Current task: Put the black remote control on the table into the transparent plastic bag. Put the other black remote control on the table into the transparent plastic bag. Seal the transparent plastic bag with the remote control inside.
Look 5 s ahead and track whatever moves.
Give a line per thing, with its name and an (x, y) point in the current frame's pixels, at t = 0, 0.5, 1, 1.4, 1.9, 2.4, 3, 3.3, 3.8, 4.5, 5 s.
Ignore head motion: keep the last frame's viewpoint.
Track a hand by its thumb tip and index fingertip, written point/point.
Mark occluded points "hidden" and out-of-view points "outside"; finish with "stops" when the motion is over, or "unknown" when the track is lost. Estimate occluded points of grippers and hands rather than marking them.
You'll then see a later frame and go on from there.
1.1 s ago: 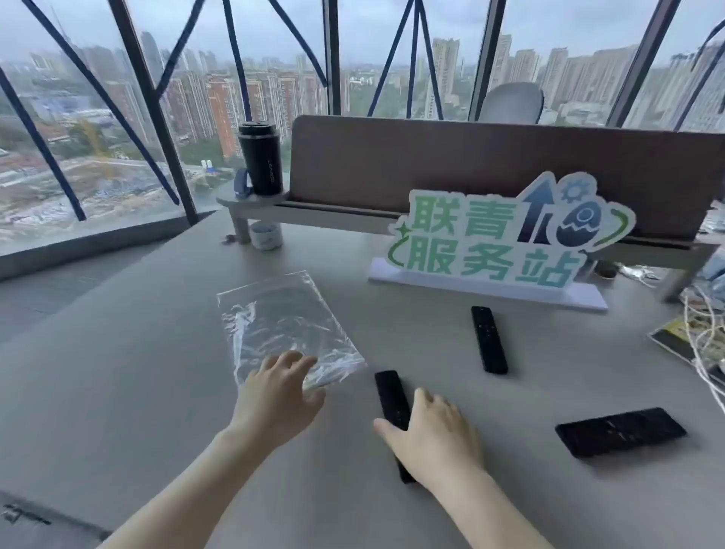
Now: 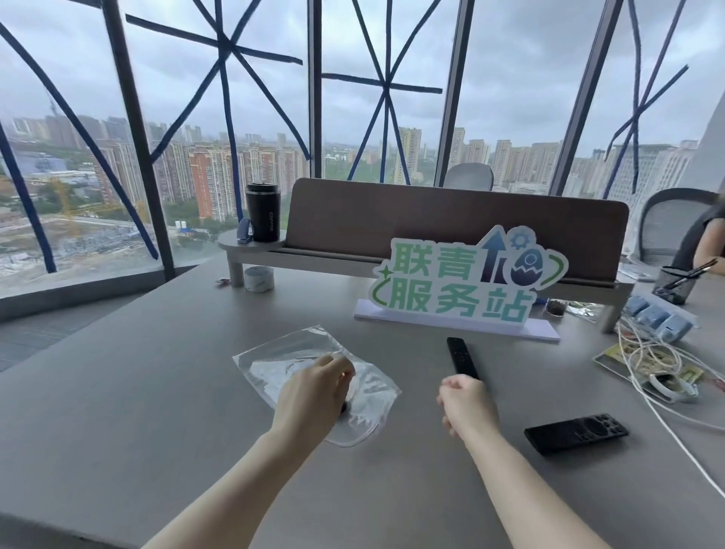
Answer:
transparent plastic zip bag: (317, 383) (322, 382) (333, 385) (336, 390) (331, 397) (328, 400) (355, 388) (381, 358) (447, 410) (462, 410) (450, 409)
black remote control: (463, 363) (457, 365) (390, 395) (390, 395) (390, 395) hidden hidden hidden hidden hidden hidden
wide black remote control: (575, 434) (575, 434) (575, 434) (577, 433) (478, 443) (357, 422) hidden hidden hidden hidden hidden
left hand: (347, 372)/(348, 378) (353, 375)/(354, 382) (381, 364)/(376, 373) (386, 397)/(384, 398) (371, 395)/(366, 410) (360, 396)/(357, 414) (290, 385)/(302, 373) (320, 269)/(319, 265) (349, 315)/(349, 320) (416, 289)/(420, 298) (400, 288)/(407, 301)
right hand: (452, 389)/(442, 387) (458, 375)/(459, 386) (410, 410)/(401, 420) (550, 413)/(604, 421) (499, 447)/(483, 448) (433, 424)/(422, 414) (428, 380)/(406, 369) (476, 284)/(449, 271) (511, 290)/(496, 285) (426, 289)/(429, 293) (426, 289)/(431, 304)

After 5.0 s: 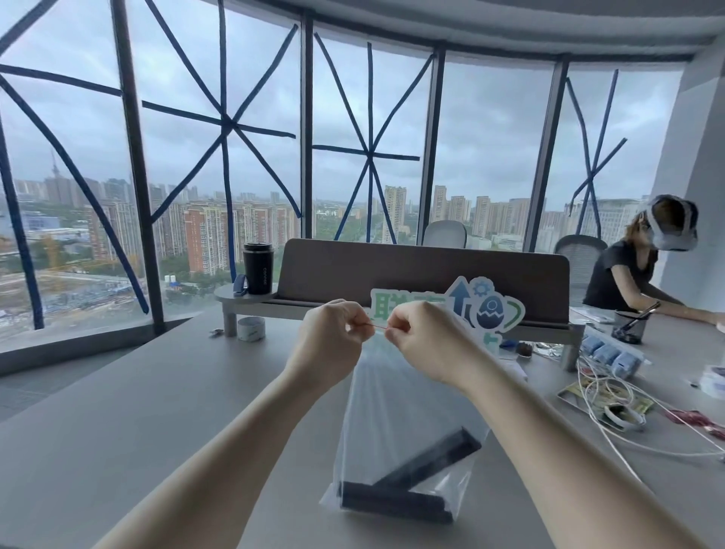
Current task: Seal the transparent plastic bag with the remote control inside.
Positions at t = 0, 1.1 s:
transparent plastic zip bag: (408, 424) (326, 406)
left hand: (367, 328)/(371, 336) (261, 315)/(266, 320)
right hand: (386, 327)/(390, 340) (381, 312)/(403, 327)

